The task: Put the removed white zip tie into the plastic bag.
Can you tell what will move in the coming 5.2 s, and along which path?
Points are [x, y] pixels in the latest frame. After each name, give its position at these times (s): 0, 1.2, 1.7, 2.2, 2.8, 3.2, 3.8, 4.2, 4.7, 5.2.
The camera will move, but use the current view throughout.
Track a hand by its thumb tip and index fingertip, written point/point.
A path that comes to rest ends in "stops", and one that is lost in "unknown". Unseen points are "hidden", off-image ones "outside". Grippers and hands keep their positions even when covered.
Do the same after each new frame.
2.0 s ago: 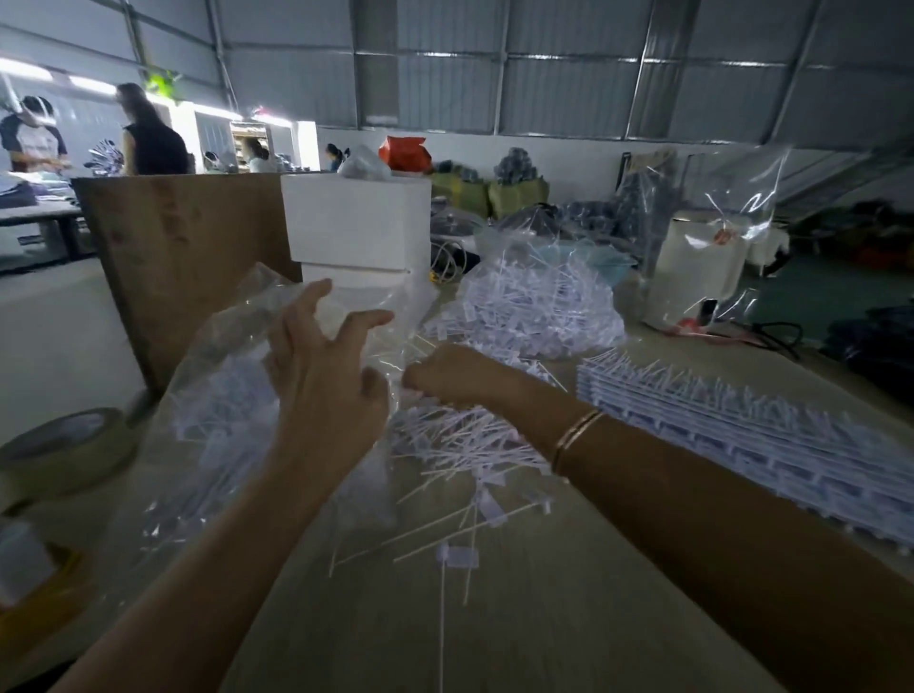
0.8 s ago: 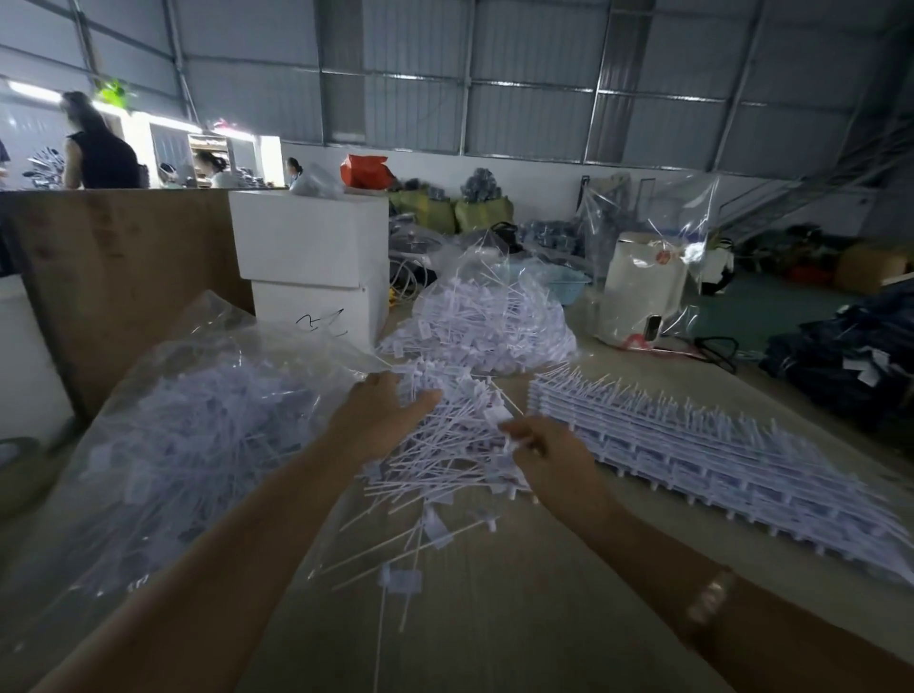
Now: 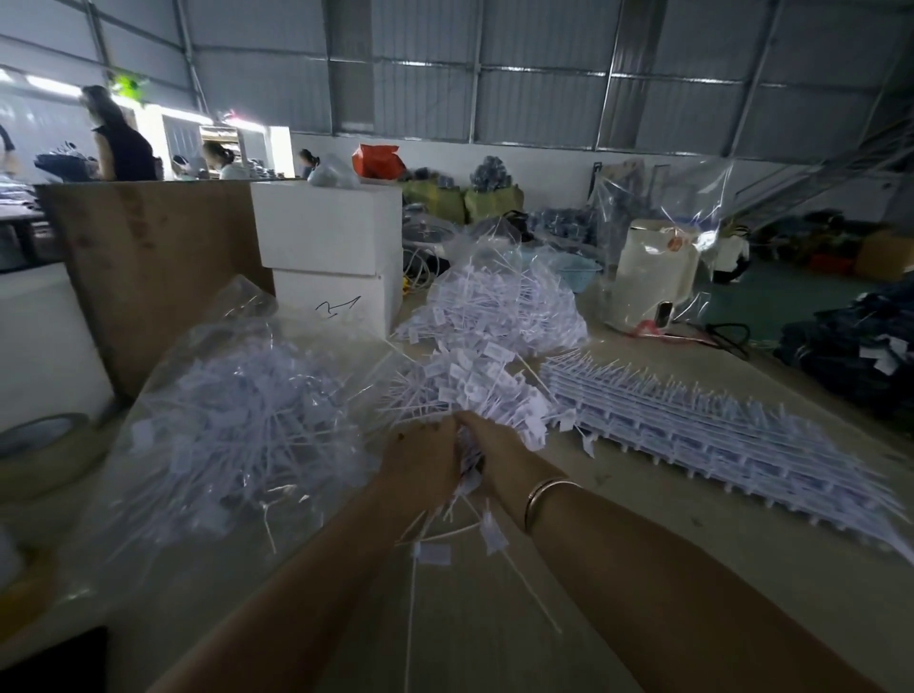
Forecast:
clear plastic bag of white zip ties: [228, 436] [223, 412] [228, 395] [219, 414] [215, 421] stops
large bunch of white zip ties: [464, 407] [410, 398] hidden hidden hidden hidden hidden hidden hidden hidden
small bunch of white zip ties: hidden [449, 376] [449, 376] [449, 376] [449, 388] [453, 401] [451, 405] [458, 410] [465, 425] [454, 427]
left hand: [469, 455]/[455, 420] [305, 333]/[313, 266] [368, 372]/[400, 311] [332, 373]/[341, 328] [432, 382]/[397, 353] [450, 414]/[419, 398] [465, 463]/[433, 398] [460, 447]/[416, 362] [468, 406]/[437, 370] [460, 395]/[432, 388]
right hand: [445, 413]/[448, 435] [396, 404]/[404, 425] unknown

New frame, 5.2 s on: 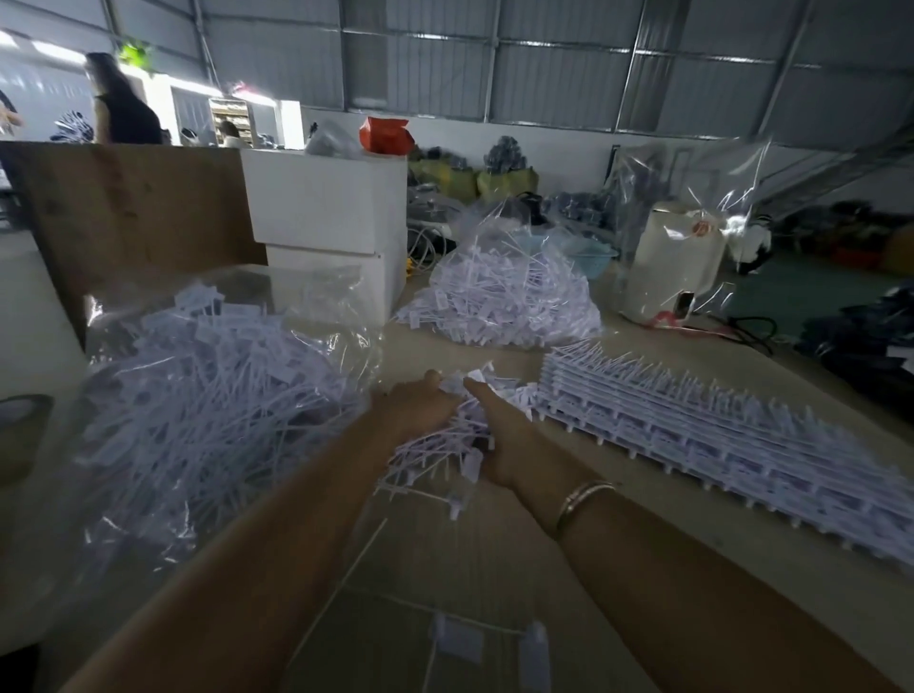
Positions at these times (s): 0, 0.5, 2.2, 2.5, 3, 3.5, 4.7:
clear plastic bag of white zip ties: [214, 414] [214, 414] [194, 409] [181, 414] stops
small bunch of white zip ties: [457, 424] [436, 418] hidden hidden hidden hidden hidden
left hand: [465, 390]/[435, 380] [419, 386]/[433, 362] [341, 341]/[348, 314] [363, 431]/[435, 421] [350, 467]/[367, 428] [374, 419]/[367, 410] [395, 449]/[374, 408]
right hand: [459, 382]/[439, 405] [434, 379]/[437, 381] [417, 375]/[415, 386] [439, 491]/[432, 482] [434, 474]/[406, 458] [425, 443]/[431, 393] [409, 474]/[466, 446]

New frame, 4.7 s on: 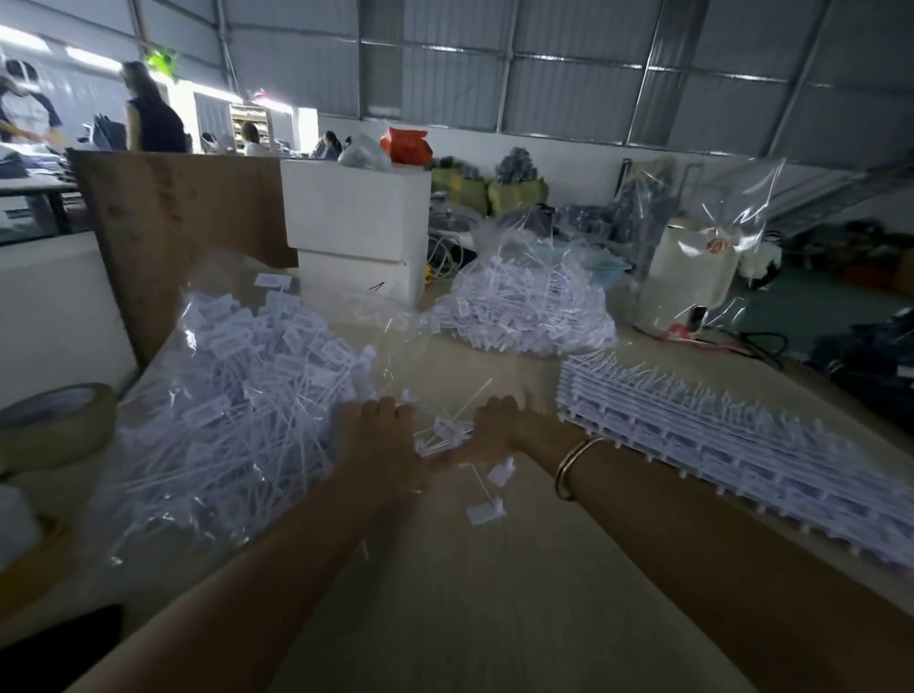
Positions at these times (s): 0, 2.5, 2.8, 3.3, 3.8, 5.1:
clear plastic bag of white zip ties: [243, 407] [242, 405] [237, 406] [310, 417] [305, 406] [261, 399]
left hand: [426, 444]/[405, 406] [403, 483]/[390, 411] [389, 452]/[381, 418] [482, 439]/[486, 424] [446, 526]/[435, 423] [325, 366]/[341, 359]
right hand: [438, 469]/[488, 446] [425, 468]/[417, 475] [395, 550]/[396, 513] [492, 538]/[480, 519] [451, 433]/[447, 442] [406, 367]/[412, 376]

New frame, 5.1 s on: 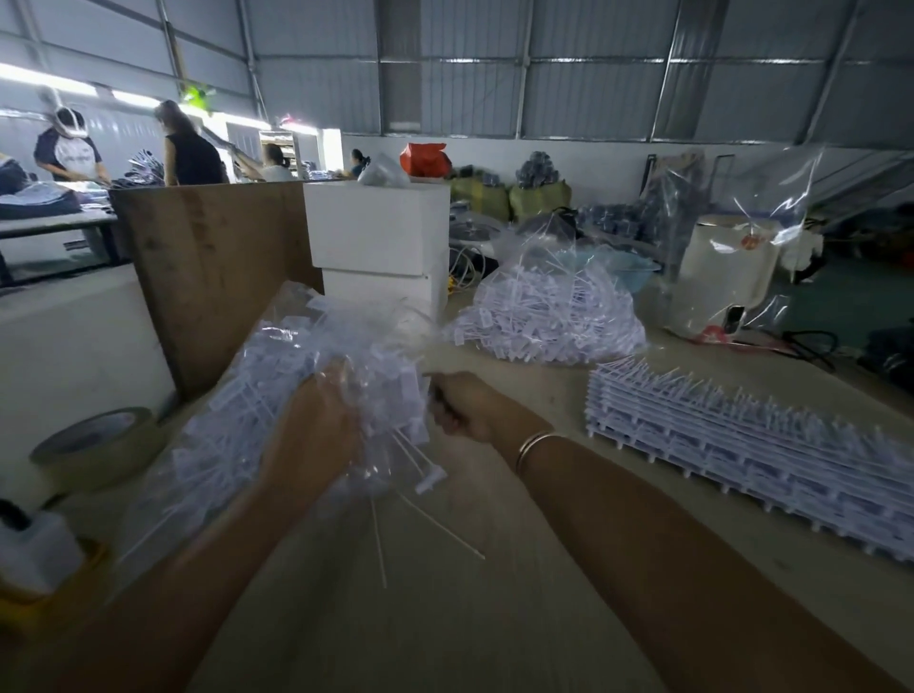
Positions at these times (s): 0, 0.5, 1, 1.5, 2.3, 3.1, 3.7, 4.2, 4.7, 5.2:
clear plastic bag of white zip ties: [286, 421] [361, 369] [353, 400] [368, 417] [380, 415] [377, 424] [386, 429] [371, 423] [357, 421] [374, 422]
few white zip ties: hidden hidden hidden [411, 625] [508, 509] [555, 518] [504, 508] [522, 455] [322, 138] hidden
left hand: [347, 387]/[361, 379] [309, 267]/[305, 265] [372, 168]/[405, 193] [367, 295]/[389, 305] [383, 294]/[402, 298] [393, 279]/[413, 289] [430, 294]/[445, 294] [310, 342]/[307, 342] [238, 216]/[261, 238] [219, 186]/[250, 188]
right hand: [427, 383]/[433, 394] [460, 225]/[461, 253] [447, 225]/[421, 266] [434, 658]/[427, 537] [362, 518]/[420, 466] [593, 487]/[587, 484] [489, 496]/[507, 458] [568, 461]/[548, 446] [331, 198]/[317, 217] [371, 322]/[377, 316]

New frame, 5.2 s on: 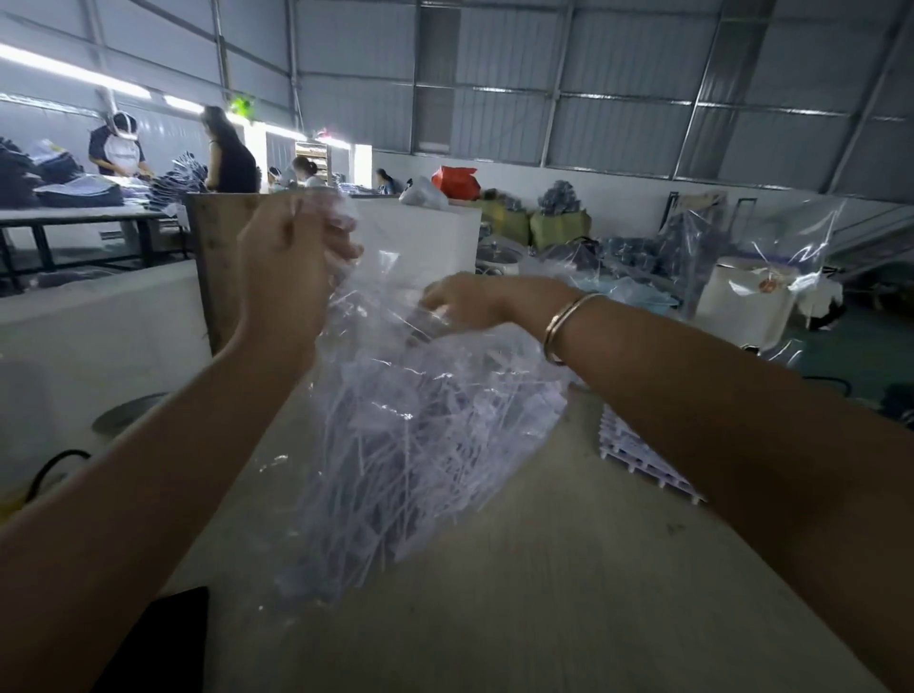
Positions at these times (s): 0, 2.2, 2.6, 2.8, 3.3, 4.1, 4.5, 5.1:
clear plastic bag of white zip ties: [414, 421] hidden [500, 384] [483, 367] [486, 370] [479, 421] [466, 408] [515, 388]

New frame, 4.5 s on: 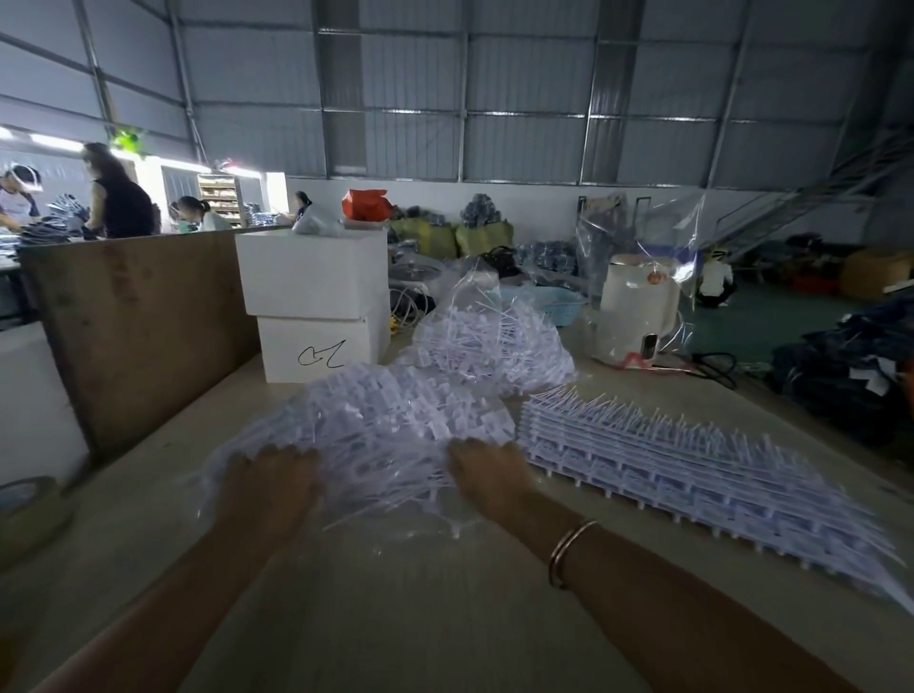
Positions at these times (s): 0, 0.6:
clear plastic bag of white zip ties: [371, 443] [409, 417]
left hand: [322, 462]/[314, 456] [338, 439]/[289, 406]
right hand: [444, 456]/[454, 448] [536, 331]/[529, 349]

